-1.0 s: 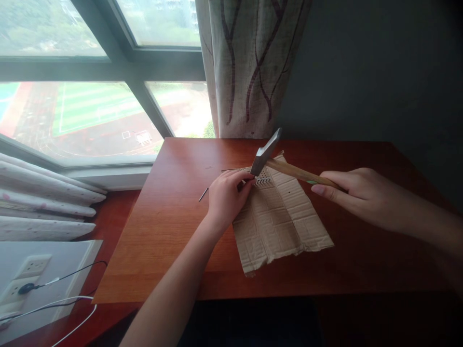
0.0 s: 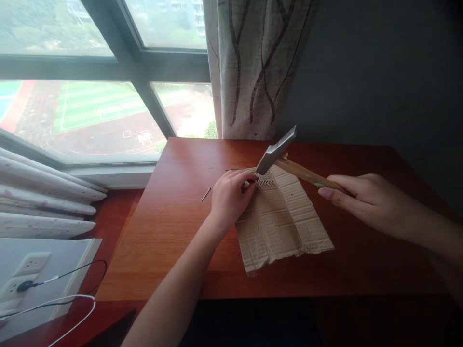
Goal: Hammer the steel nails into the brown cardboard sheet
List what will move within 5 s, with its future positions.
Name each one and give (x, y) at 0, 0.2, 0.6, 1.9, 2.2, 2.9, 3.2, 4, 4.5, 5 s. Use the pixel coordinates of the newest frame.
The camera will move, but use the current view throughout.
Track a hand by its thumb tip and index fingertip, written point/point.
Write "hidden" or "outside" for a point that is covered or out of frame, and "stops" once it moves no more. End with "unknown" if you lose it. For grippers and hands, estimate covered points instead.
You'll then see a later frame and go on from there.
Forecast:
wooden-handled hammer: (302, 173) (306, 172) (309, 173) (300, 179) (296, 180) (294, 180) (294, 180) (294, 180) (320, 164) (351, 145)
left hand: (254, 183)/(256, 180) (250, 179)/(250, 178) (260, 213)/(262, 199) (267, 217)/(265, 199) (266, 217)/(265, 199) (266, 217)/(264, 198) (267, 217)/(264, 199) (266, 217)/(264, 199) (263, 215)/(263, 197) (202, 180)/(202, 182)
right hand: (317, 192)/(337, 205) (322, 192)/(344, 205) (321, 192)/(347, 205) (314, 198)/(337, 210) (311, 198)/(332, 210) stops

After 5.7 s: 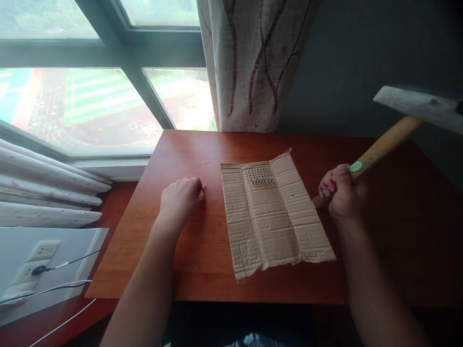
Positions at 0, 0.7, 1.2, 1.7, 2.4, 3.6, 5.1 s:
wooden-handled hammer: (379, 148) (374, 144) (369, 145) (369, 145) (366, 146) (363, 147) (322, 152)
steel nail: (203, 189) (250, 170) (247, 174) (247, 174) (247, 174) (248, 174) (251, 177)
left hand: (202, 190)/(200, 193) (251, 175)/(248, 173) (248, 177)/(247, 177) stops
right hand: (339, 166)/(338, 185) (340, 164)/(337, 187) (335, 166)/(334, 188) (335, 166)/(334, 188) (333, 167)/(332, 188) (331, 168)/(331, 190) (315, 177)/(319, 184)

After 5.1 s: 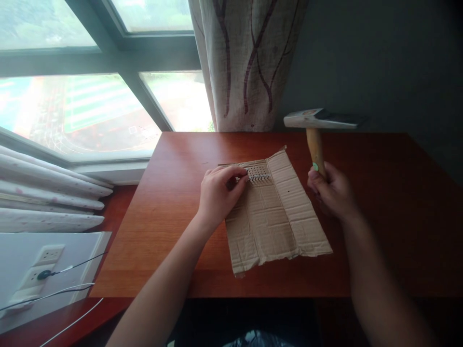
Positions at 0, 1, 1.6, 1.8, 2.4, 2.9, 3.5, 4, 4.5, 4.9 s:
wooden-handled hammer: (315, 148) (289, 162) (289, 165) (293, 161) (293, 163) (297, 164) (294, 168) (290, 168) (295, 167) (295, 168)
left hand: (245, 179)/(246, 177) (245, 179)/(247, 179) (245, 179)/(246, 179) (245, 179)/(246, 179) (245, 179)/(246, 180) (245, 180)/(245, 177) (256, 212)/(257, 205) stops
right hand: (309, 173)/(314, 180) (310, 183)/(342, 193) (308, 185)/(340, 196) (309, 185)/(337, 196) (309, 188)/(333, 198) (315, 186)/(338, 195) (313, 190)/(334, 200) (308, 189)/(330, 198) (311, 190)/(337, 200) (310, 191)/(339, 201)

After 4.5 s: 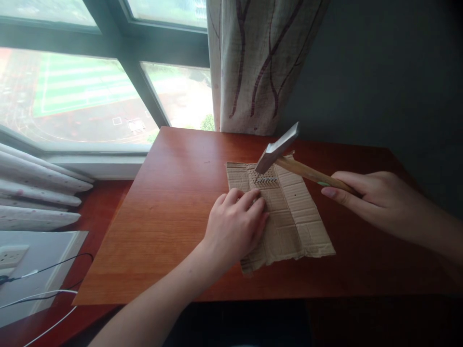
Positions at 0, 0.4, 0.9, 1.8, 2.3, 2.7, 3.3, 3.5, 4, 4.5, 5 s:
wooden-handled hammer: (304, 171) (304, 172) (308, 171) (304, 173) (297, 178) (303, 172) (296, 178) (299, 176) (292, 180) (294, 178) (335, 156)
right hand: (321, 193)/(342, 204) (320, 194)/(343, 205) (326, 195)/(350, 206) (320, 195)/(342, 207) (317, 198)/(338, 209) (319, 194)/(344, 206) (314, 198)/(335, 209) (314, 198)/(335, 209) (311, 197)/(332, 209) (312, 197)/(332, 209) (333, 183)/(335, 190)

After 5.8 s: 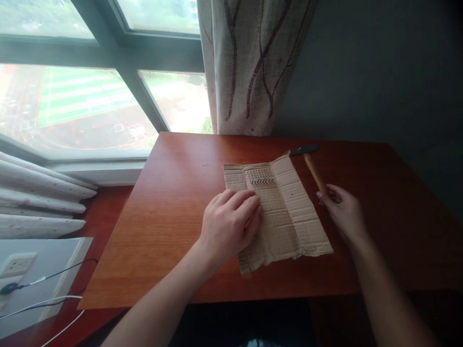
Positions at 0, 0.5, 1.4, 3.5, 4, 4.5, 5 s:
wooden-handled hammer: (315, 174) (312, 182) (307, 185) (341, 200) stops
brown cardboard sheet: (274, 213) (274, 213) (274, 213) (351, 176) (345, 175) stops
left hand: (256, 210)/(261, 204) (251, 207)/(259, 198) (242, 198)/(251, 187) (335, 173)/(322, 163) (323, 171)/(316, 165) (289, 173)/(285, 175) (257, 192)/(258, 194)
right hand: (316, 193)/(321, 186) (317, 198)/(320, 192) (311, 195)/(312, 192) (369, 174)/(358, 168) (366, 174)/(355, 169) unknown

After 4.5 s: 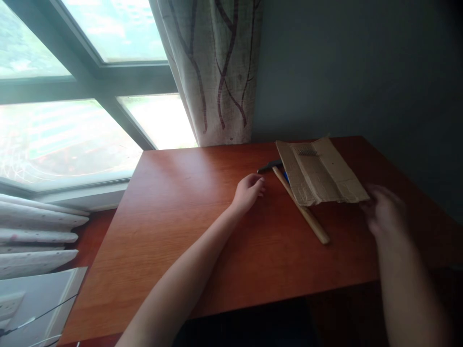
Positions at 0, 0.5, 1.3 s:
left hand: (267, 177)/(265, 179) (238, 200)/(241, 202) (238, 199)/(241, 200)

